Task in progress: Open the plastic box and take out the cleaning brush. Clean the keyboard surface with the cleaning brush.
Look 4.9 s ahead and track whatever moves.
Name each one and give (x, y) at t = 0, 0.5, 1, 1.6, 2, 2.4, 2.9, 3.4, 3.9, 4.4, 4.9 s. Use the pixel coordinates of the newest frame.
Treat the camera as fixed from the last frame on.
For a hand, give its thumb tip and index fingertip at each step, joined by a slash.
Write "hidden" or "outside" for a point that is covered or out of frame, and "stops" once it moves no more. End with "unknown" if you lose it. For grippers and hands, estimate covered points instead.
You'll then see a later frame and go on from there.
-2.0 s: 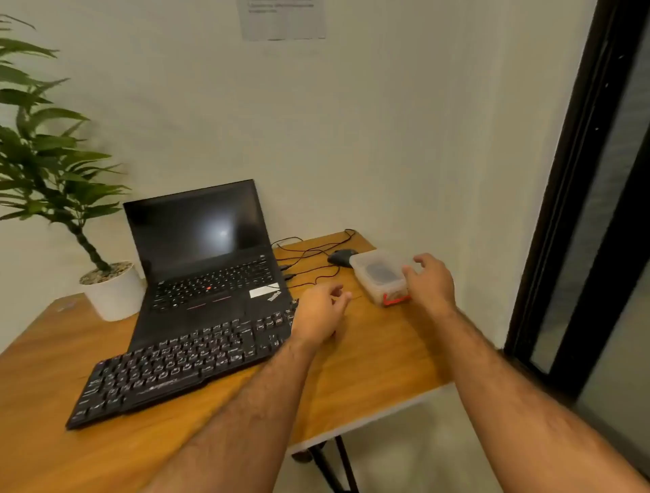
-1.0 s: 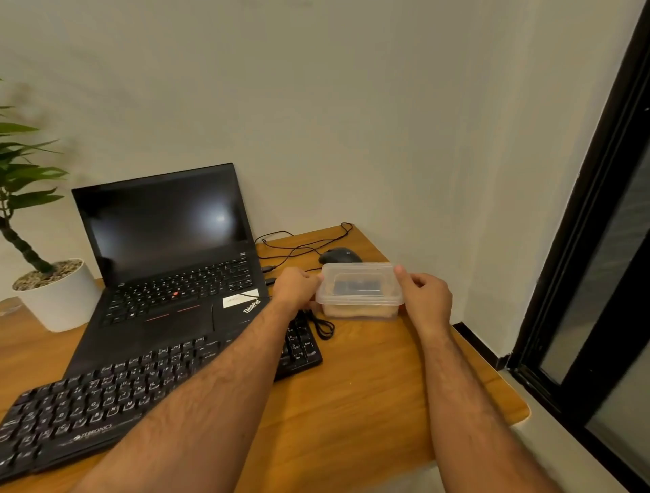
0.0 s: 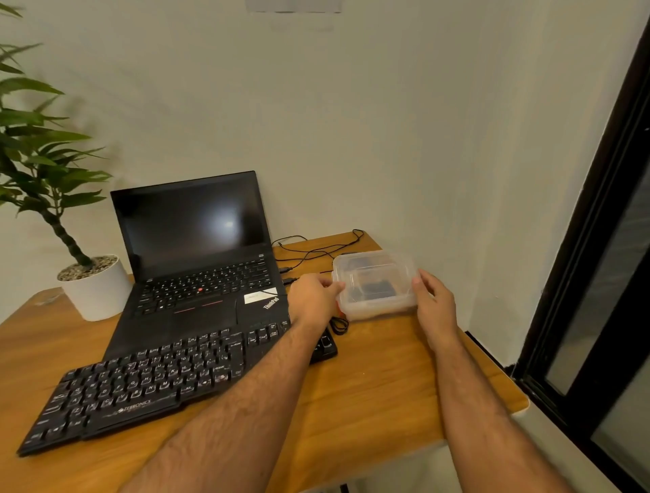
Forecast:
clear plastic lid: (375, 278) (391, 314) (401, 334) stops
black cleaning brush: (372, 292) (372, 292) (372, 292) (364, 289) (360, 289) (345, 272) (185, 353) (156, 412) (148, 417) (154, 421) (158, 417)
left hand: (341, 279)/(336, 284) (359, 337)/(354, 320) (366, 341)/(372, 349) (353, 286)/(345, 275) (356, 288)/(345, 279) (312, 255)/(320, 273) (179, 367)/(190, 362) (139, 410)/(149, 401) (145, 411)/(154, 385) (148, 416)/(156, 392) (151, 417)/(161, 397)
right hand: (416, 276)/(410, 269) (447, 292)/(431, 320) (435, 315)/(442, 336) (376, 285)/(368, 274) (373, 294)/(365, 287) (363, 282)/(349, 259) (203, 364)/(210, 297) (166, 404)/(163, 384) (159, 416)/(158, 382) (159, 417)/(158, 390) (162, 406)/(167, 387)

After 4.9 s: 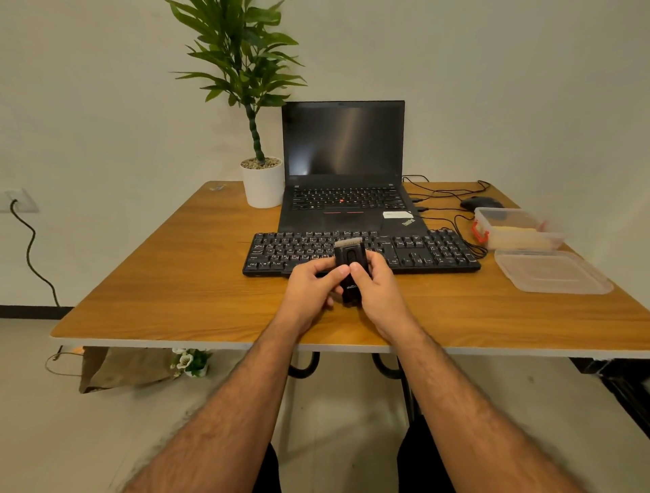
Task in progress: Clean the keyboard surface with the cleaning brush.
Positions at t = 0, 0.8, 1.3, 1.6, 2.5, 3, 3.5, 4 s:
black cleaning brush: (351, 268) (344, 257) (385, 197) (374, 204) (352, 214) (280, 247) (258, 232) (252, 238)
black external keyboard: (362, 252) (362, 252) (365, 253) (365, 252) (377, 285) (375, 288) (370, 285) (365, 282)
left hand: (343, 268)/(344, 258) (335, 262)/(342, 263) (253, 238)/(250, 252) (281, 259)/(257, 268) (263, 334)/(235, 266) (272, 328)/(244, 264) (272, 323)/(244, 262) (275, 320)/(244, 262)
right hand: (353, 262)/(351, 252) (332, 280)/(340, 254) (374, 218)/(387, 206) (368, 224)/(382, 210) (355, 241)/(361, 203) (281, 217)/(286, 198) (257, 218)/(254, 191) (251, 242)/(241, 204)

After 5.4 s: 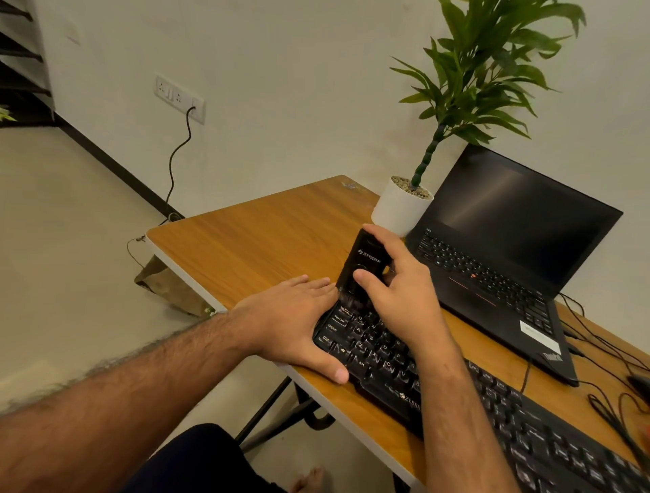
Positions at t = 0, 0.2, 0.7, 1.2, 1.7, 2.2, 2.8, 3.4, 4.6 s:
black cleaning brush: (363, 267) (374, 270) (372, 275) (368, 272) (366, 280) (364, 275) (369, 278) (367, 286) (354, 291)
left hand: (352, 375)/(349, 284) (350, 373)/(346, 279) (351, 373)/(349, 283) (349, 375)/(349, 286) (350, 375)/(350, 285) (351, 374)/(351, 285) (350, 373)/(350, 287) (347, 374)/(349, 289) (347, 376)/(355, 300)
right hand: (359, 271)/(366, 224) (369, 270)/(377, 224) (366, 279)/(372, 230) (360, 278)/(366, 229) (364, 282)/(366, 233) (357, 278)/(361, 228) (361, 280)/(368, 230) (360, 287)/(361, 237) (349, 291)/(351, 239)

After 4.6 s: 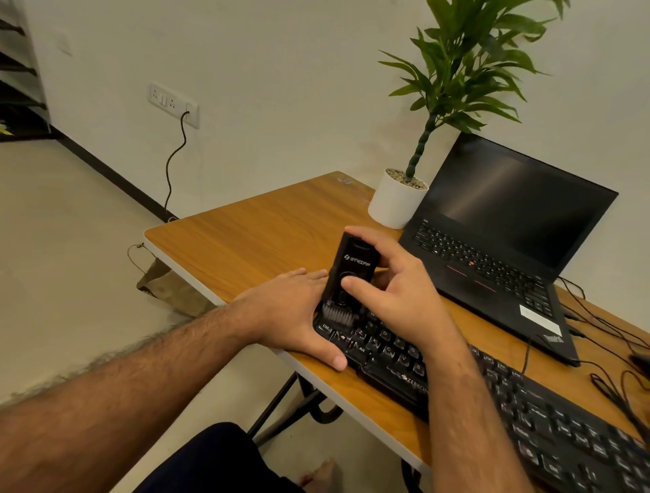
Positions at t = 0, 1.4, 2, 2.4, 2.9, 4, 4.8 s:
black cleaning brush: (350, 278) (355, 283) (356, 298) (357, 297) (364, 281) (389, 292) (394, 283)
black external keyboard: (480, 386) (478, 386) (484, 391) (480, 390) (480, 392) (489, 397) (490, 394)
left hand: (348, 364)/(354, 291) (346, 365)/(353, 290) (349, 365)/(360, 286) (346, 364)/(355, 283) (345, 365)/(352, 285) (366, 359)/(365, 284) (367, 361)/(369, 272)
right hand: (346, 280)/(345, 227) (348, 287)/(348, 232) (351, 301)/(343, 246) (354, 299)/(346, 245) (359, 284)/(360, 228) (380, 292)/(386, 242) (387, 283)/(387, 228)

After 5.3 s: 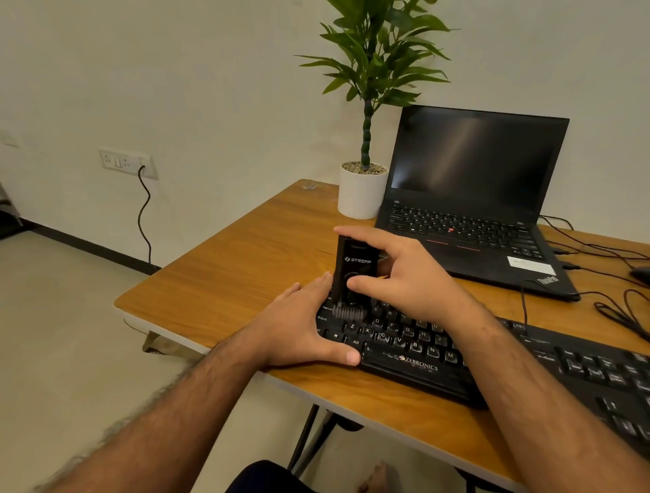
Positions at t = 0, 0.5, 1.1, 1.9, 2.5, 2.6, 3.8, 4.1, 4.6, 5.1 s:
black cleaning brush: (355, 276) (368, 259) (363, 257) (361, 258) (362, 262) (370, 256) (363, 281) (357, 287) (357, 293) (352, 300)
left hand: (369, 355)/(349, 275) (367, 358)/(339, 268) (367, 356)/(340, 266) (364, 356)/(339, 267) (369, 358)/(339, 267) (363, 354)/(337, 266) (363, 361)/(346, 276) (361, 365)/(349, 282) (361, 362)/(352, 285) (361, 366)/(357, 284)
right hand: (351, 275)/(336, 222) (360, 258)/(350, 207) (355, 260)/(348, 209) (355, 260)/(349, 207) (357, 267)/(347, 214) (362, 261)/(353, 209) (357, 286)/(340, 231) (352, 291)/(334, 235) (353, 294)/(335, 240) (349, 302)/(331, 246)

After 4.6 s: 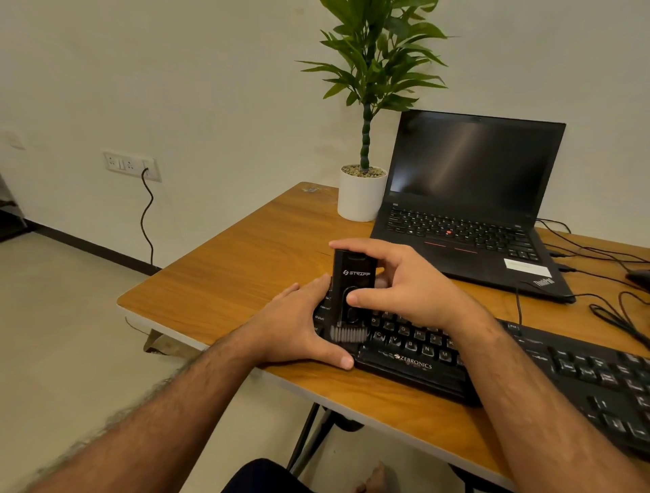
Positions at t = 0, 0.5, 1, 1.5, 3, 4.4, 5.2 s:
black cleaning brush: (353, 293) (348, 299) (360, 287) (373, 282) (381, 296) (387, 276) (400, 262)
black external keyboard: (485, 357) (486, 357) (489, 357) (497, 360) (507, 362) stops
left hand: (357, 360)/(350, 286) (357, 364)/(354, 284) (357, 360)/(345, 275) (364, 361)/(346, 273) (378, 369)/(344, 266) (378, 370)/(342, 267) (379, 370)/(347, 271)
right hand: (350, 294)/(332, 241) (346, 301)/(328, 247) (355, 288)/(338, 236) (368, 284)/(354, 230) (380, 298)/(355, 246) (379, 281)/(370, 226) (389, 265)/(388, 213)

